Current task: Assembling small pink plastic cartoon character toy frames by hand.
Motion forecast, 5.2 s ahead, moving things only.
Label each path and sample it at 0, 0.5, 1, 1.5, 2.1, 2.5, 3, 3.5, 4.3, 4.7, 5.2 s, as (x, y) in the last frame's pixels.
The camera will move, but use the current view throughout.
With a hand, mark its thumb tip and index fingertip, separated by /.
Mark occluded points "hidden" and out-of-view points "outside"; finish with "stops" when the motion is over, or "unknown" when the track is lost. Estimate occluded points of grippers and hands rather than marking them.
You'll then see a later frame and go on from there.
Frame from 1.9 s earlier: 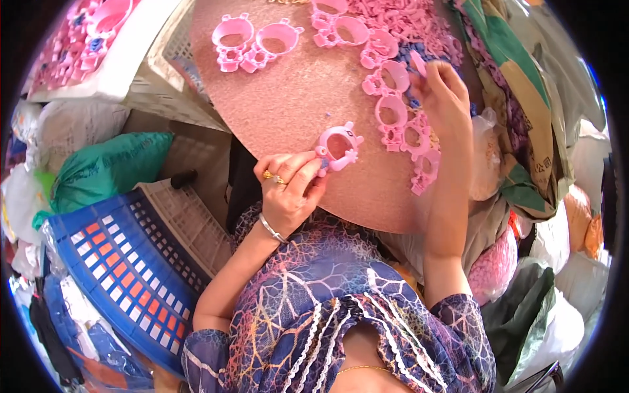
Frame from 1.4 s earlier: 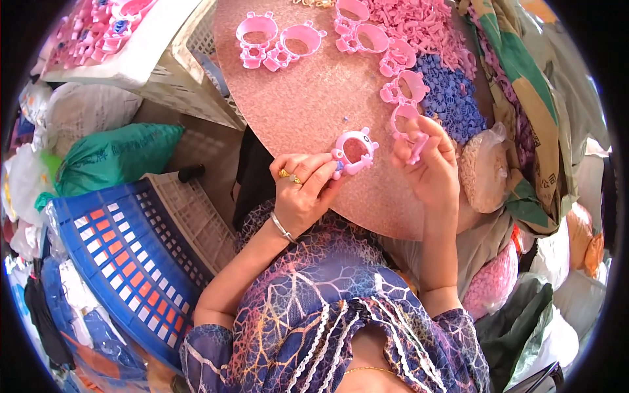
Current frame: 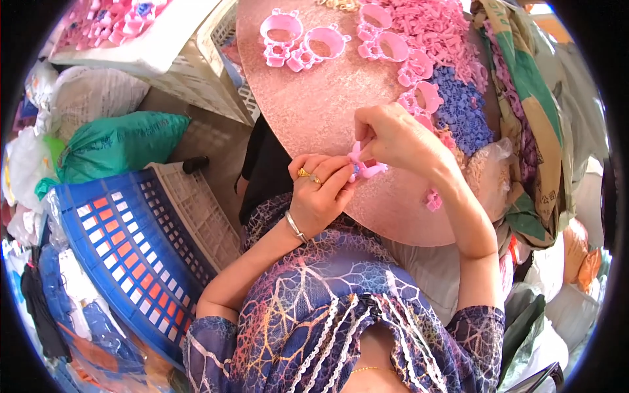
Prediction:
pink cartoon toy frame: (365, 163) (362, 146) outside hidden hidden hidden hidden hidden hidden hidden hidden
pink cartoon toy frame: (318, 46) (318, 46) (318, 46) (318, 46) (318, 46) (318, 46) (318, 46) (378, 146) (387, 145) stops
small blue plastic insert: hidden hidden hidden hidden hidden hidden hidden hidden (436, 124) (369, 162) (369, 162)
left hand: (352, 181)/(353, 170) (345, 162)/(343, 154) outside unknown
right hand: (364, 150)/(365, 136) (415, 116)/(418, 99) (420, 120)/(421, 114) (407, 124)/(409, 118) (417, 125)/(419, 119) (436, 119)/(440, 114) (432, 119)/(435, 115) (453, 124)/(454, 119) (432, 133)/(437, 123) (375, 169)/(379, 156) (374, 166)/(375, 152)

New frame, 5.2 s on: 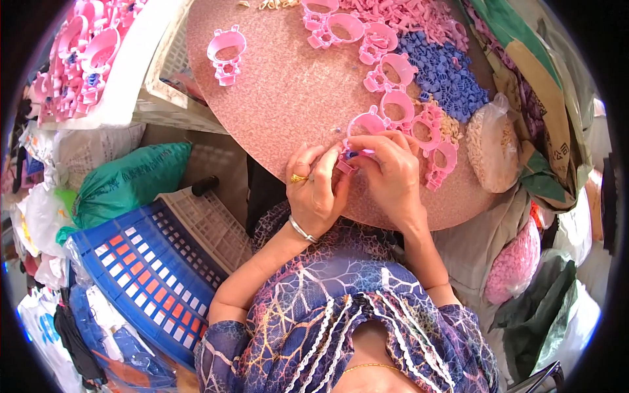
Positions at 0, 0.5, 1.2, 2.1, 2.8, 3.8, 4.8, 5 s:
pink cartoon toy frame: (362, 135) (362, 144) (361, 142) (369, 144) (364, 143) (359, 147) stops
small blue plastic insert: (350, 154) (358, 159) (352, 162) (348, 163) (338, 163) (348, 163) stops
left hand: (345, 169)/(336, 149) (349, 177)/(340, 161) (346, 176)/(338, 161) (343, 177)/(336, 160) (340, 176)/(327, 155) (348, 174)/(335, 152) (353, 176)/(340, 157) (352, 175)/(340, 157)
right hand: (357, 157)/(353, 142) (367, 156)/(368, 147) (359, 166)/(365, 152) (404, 139)/(413, 128) (416, 104)/(411, 99) (371, 150)/(367, 145) (373, 168)/(368, 158) (366, 162)/(364, 148)

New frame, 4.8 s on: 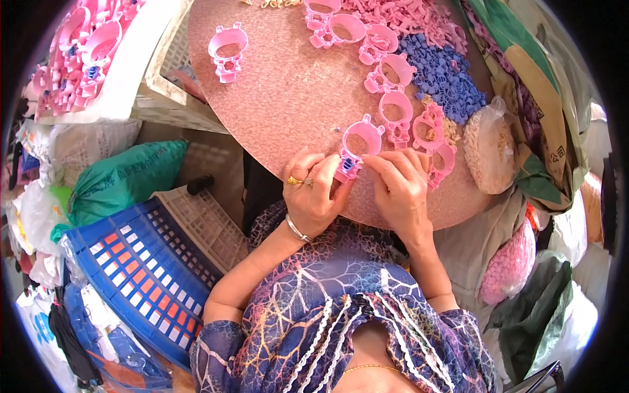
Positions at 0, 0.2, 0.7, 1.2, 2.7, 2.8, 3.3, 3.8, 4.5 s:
pink cartoon toy frame: (359, 146) (360, 147) (357, 150) (354, 153) (351, 150) (351, 147) (348, 154) (345, 153) (350, 153)
small blue plastic insert: (348, 164) (348, 164) (344, 167) (339, 170) (340, 169) (339, 168) (336, 172) (336, 172) (340, 170)
left hand: (352, 176)/(339, 156) (351, 174)/(339, 156) (347, 180)/(336, 163) (338, 178)/(328, 170) (345, 179)/(334, 170) (346, 180)/(332, 168) (340, 184)/(331, 173) (338, 180)/(326, 165) (342, 180)/(333, 162)
right hand: (371, 168)/(367, 158) (365, 162)/(363, 148) (354, 170)/(363, 144) (351, 174)/(363, 160) (350, 168)/(354, 154) (350, 171)/(357, 152) (346, 173)/(352, 149) (386, 90)/(383, 82) (295, 36)/(290, 31)

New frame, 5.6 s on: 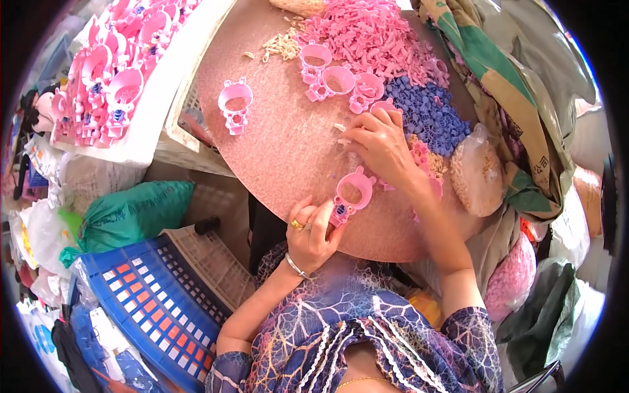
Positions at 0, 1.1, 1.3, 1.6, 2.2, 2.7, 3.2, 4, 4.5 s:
pink cartoon toy frame: (351, 196) (349, 196) (350, 195) (350, 196) (351, 198) (353, 214) (349, 212) (357, 220) (362, 221)
small blue plastic insert: (341, 210) (341, 209) (340, 208) (340, 209) (341, 213) (344, 216) (341, 218) (350, 226) (352, 228)
small beige plastic peg: (344, 141) (345, 202) hidden hidden hidden hidden hidden hidden (362, 217)
left hand: (342, 219)/(332, 202) (344, 219)/(335, 201) (344, 221)/(334, 204) (344, 221)/(334, 205) (343, 219)/(335, 202) (348, 228)/(329, 196) (344, 228)/(334, 207) (346, 237)/(346, 213) (348, 241)/(342, 213)
right hand: (354, 143)/(349, 138) (350, 207)/(354, 199) (349, 207)/(353, 198) (347, 207)/(348, 197) (355, 217)/(345, 200) (362, 216)/(343, 200) (356, 216)/(344, 194) (366, 232)/(357, 217) (374, 217)/(376, 209)

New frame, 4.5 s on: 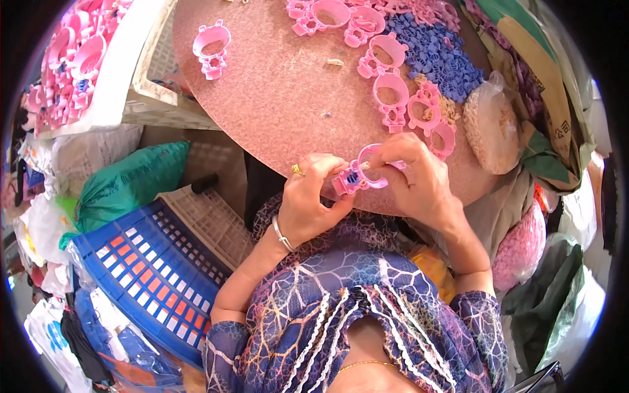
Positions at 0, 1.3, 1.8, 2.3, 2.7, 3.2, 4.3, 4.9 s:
pink cartoon toy frame: (364, 170) (359, 166) (356, 161) (350, 167) (358, 175) (352, 176) (345, 185) (316, 181)
small blue plastic insert: (352, 178) (350, 180) (345, 173) (331, 177) (347, 186) (344, 176) (329, 208) (308, 200)
small beige plastic peg: (364, 165) hidden hidden (335, 168) hidden hidden hidden hidden
left hand: (348, 192)/(340, 160) (352, 192)/(330, 173) (351, 188)/(335, 174) (336, 189)/(321, 174) (348, 199)/(337, 181) (344, 191)/(338, 168) (317, 204)/(329, 191) (288, 193)/(307, 195)
right hand: (377, 165)/(380, 155) (358, 173)/(350, 148) (361, 170)/(355, 146) (371, 164)/(376, 140) (362, 188)/(355, 173) (367, 173)/(362, 155) (362, 192)/(362, 153) (330, 175)/(333, 152)

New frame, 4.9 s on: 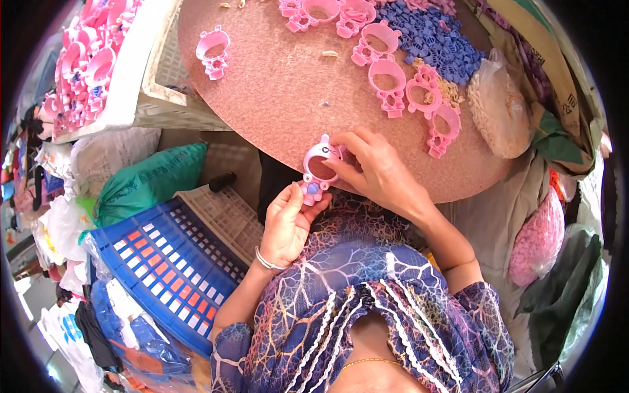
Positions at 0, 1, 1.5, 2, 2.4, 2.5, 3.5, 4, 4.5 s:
pink cartoon toy frame: (320, 170) (324, 139) (329, 137) (332, 129) stops
small blue plastic insert: (313, 189) (318, 155) (320, 154) (324, 146) (326, 149) stops
small pink plastic arm piece: hidden hidden outside (372, 59) (379, 149) (379, 153) (348, 155) (341, 151) hidden
left hand: (294, 183)/(313, 184) (321, 164)/(311, 154) (324, 162)/(313, 152) (327, 156)/(315, 141) (329, 157)/(317, 146) (328, 158)/(315, 146) (330, 156)/(319, 143) stops
right hand: (332, 162)/(334, 140) (337, 135)/(345, 127) (388, 4)/outside (385, 61)/(367, 50) (378, 154)/(369, 128) (376, 158)/(367, 136) (356, 161)/(354, 154) (346, 156)/(347, 144) (341, 147)/(348, 139)

